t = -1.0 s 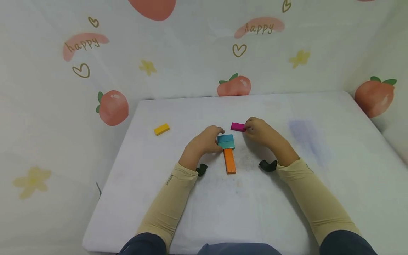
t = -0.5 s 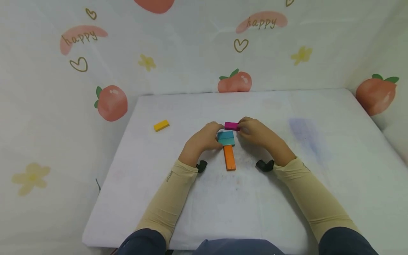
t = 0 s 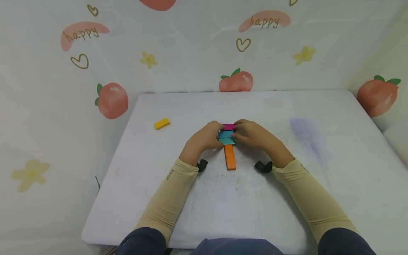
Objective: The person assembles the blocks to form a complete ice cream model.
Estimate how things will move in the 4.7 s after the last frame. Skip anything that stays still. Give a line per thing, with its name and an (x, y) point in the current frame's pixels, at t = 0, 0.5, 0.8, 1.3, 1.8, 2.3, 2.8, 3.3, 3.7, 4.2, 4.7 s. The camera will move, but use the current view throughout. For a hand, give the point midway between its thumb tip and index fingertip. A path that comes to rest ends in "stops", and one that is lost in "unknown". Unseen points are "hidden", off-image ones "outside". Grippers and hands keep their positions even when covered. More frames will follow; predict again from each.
yellow rectangular block: (162, 123) (162, 123) (162, 123) (162, 123) (162, 123) (162, 123) (161, 122) (163, 123) (168, 122) (176, 122) (191, 123)
left hand: (223, 137) (223, 137) (223, 138) (223, 137) (201, 121) (153, 114) (152, 121) (156, 125) (162, 125) (169, 124) (184, 125)

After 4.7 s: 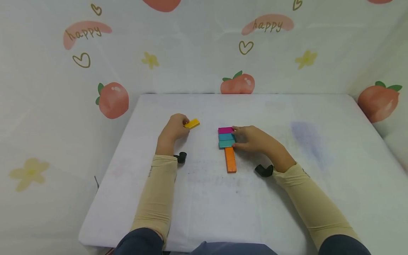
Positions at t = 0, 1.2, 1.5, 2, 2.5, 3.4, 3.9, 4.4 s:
yellow rectangular block: (192, 124) (208, 124) (211, 124) (216, 125) (219, 124) (224, 124) stops
left hand: (185, 126) (201, 126) (204, 127) (209, 127) (213, 128) (216, 126) stops

